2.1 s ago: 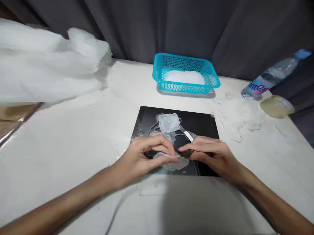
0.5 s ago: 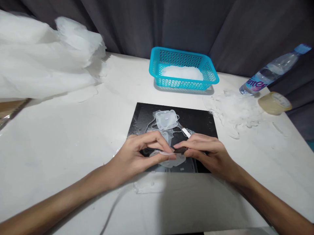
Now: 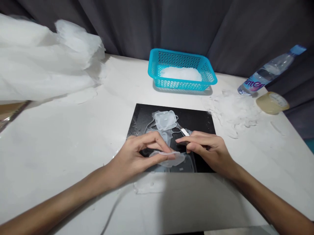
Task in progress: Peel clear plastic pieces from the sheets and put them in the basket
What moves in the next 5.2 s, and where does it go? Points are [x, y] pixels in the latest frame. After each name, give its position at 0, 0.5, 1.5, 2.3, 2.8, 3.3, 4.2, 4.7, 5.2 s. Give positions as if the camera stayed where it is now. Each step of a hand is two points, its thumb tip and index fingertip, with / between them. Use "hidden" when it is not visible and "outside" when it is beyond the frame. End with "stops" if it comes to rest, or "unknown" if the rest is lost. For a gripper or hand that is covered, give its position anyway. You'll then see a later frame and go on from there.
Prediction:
pink thread snips: [186, 144] [186, 150] [184, 151] [186, 148] [188, 140] [198, 122] [200, 118] [201, 120] [206, 121]
left hand: [172, 156]/[170, 157] [172, 155]/[172, 158] [171, 157]/[174, 158] [170, 158]/[170, 157] [171, 157]/[173, 150] [172, 155]/[167, 150] [171, 155]/[174, 151] [170, 152]/[167, 153] [170, 153]/[163, 150]
right hand: [185, 144]/[176, 143] [186, 153]/[176, 148] [185, 156]/[174, 147] [187, 151]/[177, 145] [189, 143]/[179, 139] [196, 123]/[192, 116] [199, 121]/[196, 110] [197, 122]/[195, 111] [179, 155]/[174, 151]

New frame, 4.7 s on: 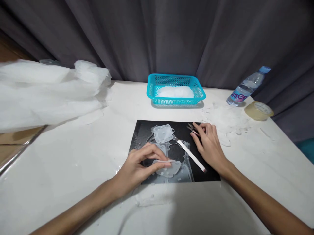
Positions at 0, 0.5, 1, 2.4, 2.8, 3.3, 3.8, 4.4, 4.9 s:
clear plastic piece: [167, 168] [166, 165] [166, 164] [171, 163] [171, 164] [170, 160] [167, 158] [168, 158] [168, 154]
left hand: [169, 163]/[167, 164] [169, 163]/[164, 162] [170, 163]/[166, 163] [169, 166]/[172, 160] [172, 168]/[173, 161] [169, 161]/[170, 160] [168, 161]/[172, 159] [168, 161]/[171, 158] [162, 156]/[168, 151]
right hand: [193, 133]/[191, 124] [177, 165]/[173, 162] [180, 165]/[175, 162] [180, 164]/[178, 163] [180, 164]/[178, 162] [178, 162]/[178, 159] [178, 161]/[177, 162] stops

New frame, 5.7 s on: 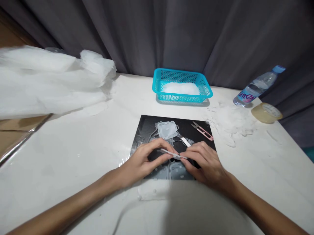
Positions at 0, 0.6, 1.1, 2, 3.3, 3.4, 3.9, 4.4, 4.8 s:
clear plastic piece: [175, 155] [173, 157] [180, 156] [180, 151] [177, 151] [177, 151] [175, 154] stops
left hand: [171, 155]/[175, 155] [173, 160]/[177, 158] [170, 155]/[175, 153] [170, 151]/[174, 150] [168, 150]/[171, 149] [169, 150]/[171, 150] [172, 158]/[177, 153] [168, 153]/[172, 150] [172, 156]/[175, 155]
right hand: [183, 159]/[181, 157] [179, 161]/[180, 154] [184, 157]/[183, 155] [191, 149]/[186, 148] [183, 158]/[185, 155] [186, 153]/[186, 155] [185, 155]/[184, 155] stops

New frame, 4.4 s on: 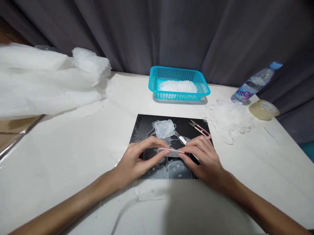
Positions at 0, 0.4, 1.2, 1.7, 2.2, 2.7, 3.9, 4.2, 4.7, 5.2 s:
clear plastic piece: [171, 153] [171, 155] [176, 155] [169, 148] [170, 144] [180, 88] hidden hidden hidden hidden
white craft knife: [184, 142] [184, 142] [184, 142] [184, 142] [184, 142] [184, 142] [202, 144] [187, 150] [172, 154] [182, 154]
clear molded plastic sheet: [167, 163] [167, 163] [167, 163] [167, 163] [167, 163] [167, 163] [164, 152] [164, 161] stops
left hand: [165, 153]/[169, 149] [169, 155]/[173, 154] [171, 150]/[167, 154] [166, 139]/[160, 146] [163, 141]/[161, 145] [166, 168]/[166, 156] [158, 160]/[165, 139] [156, 162]/[164, 138] [156, 161]/[163, 137] [158, 161]/[163, 137]
right hand: [182, 153]/[180, 154] [181, 153]/[179, 154] [182, 147]/[179, 152] [178, 152]/[178, 152] [182, 143]/[184, 150] [187, 83]/[187, 90] [197, 136]/[191, 133] [191, 144]/[181, 145] [164, 154]/[154, 156] [163, 151]/[160, 151]

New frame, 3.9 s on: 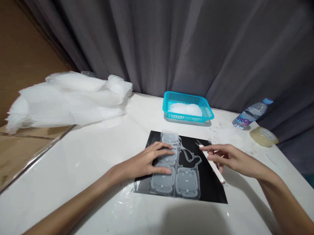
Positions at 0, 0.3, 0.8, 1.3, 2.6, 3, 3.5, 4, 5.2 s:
white craft knife: [211, 163] [199, 166] [188, 167] [194, 170] [193, 183] [193, 180] [190, 176] [192, 184] [213, 137]
clear molded plastic sheet: [176, 166] [176, 176] [176, 176] [176, 176] [176, 176] [176, 176] [176, 176] [176, 176] [176, 162]
clear plastic piece: [168, 157] [168, 155] [168, 155] [168, 155] [168, 155] [168, 155] [168, 155] [168, 155] [178, 136]
left hand: [170, 174]/[177, 154] [169, 175]/[176, 154] [169, 175]/[176, 153] [171, 175]/[175, 152] [171, 175]/[176, 152] [171, 176]/[176, 152] [171, 176]/[176, 152] [170, 176]/[176, 151] [167, 159]/[154, 163]
right hand: [207, 155]/[200, 151] [201, 161]/[192, 162] [181, 168]/[170, 170] [175, 166]/[173, 166] [178, 170]/[175, 174] [176, 170]/[173, 174] [174, 170]/[171, 171] [176, 170]/[176, 174] [200, 128]/[196, 131]

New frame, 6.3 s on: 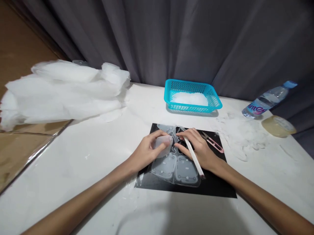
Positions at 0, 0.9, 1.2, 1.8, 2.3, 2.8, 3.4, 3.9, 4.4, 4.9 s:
white craft knife: [194, 157] [191, 164] [199, 168] [201, 173] [203, 161] [206, 161] [200, 167] [202, 166] [210, 152] [206, 168]
clear molded plastic sheet: [176, 164] [175, 162] [175, 163] [175, 163] [179, 159] [179, 160] [178, 161] [178, 158] [180, 155] [181, 158]
clear plastic piece: [163, 144] [164, 142] [163, 143] [163, 146] [161, 154] [160, 153] [161, 157] [159, 147] [165, 156] [167, 157]
left hand: [170, 140]/[171, 141] [173, 143]/[171, 139] [174, 147]/[170, 141] [176, 157]/[169, 147] [171, 167]/[167, 157] [171, 156]/[173, 150] [173, 149]/[171, 155] [169, 136]/[166, 141] [175, 144]/[172, 150] [171, 138]/[174, 145]
right hand: [177, 146]/[175, 138] [174, 150]/[172, 140] [178, 150]/[176, 151] [178, 156]/[176, 160] [185, 142]/[184, 147] [186, 146]/[181, 141] [177, 154]/[175, 155] [184, 145]/[182, 148] [194, 132]/[191, 131] [181, 149]/[179, 153]

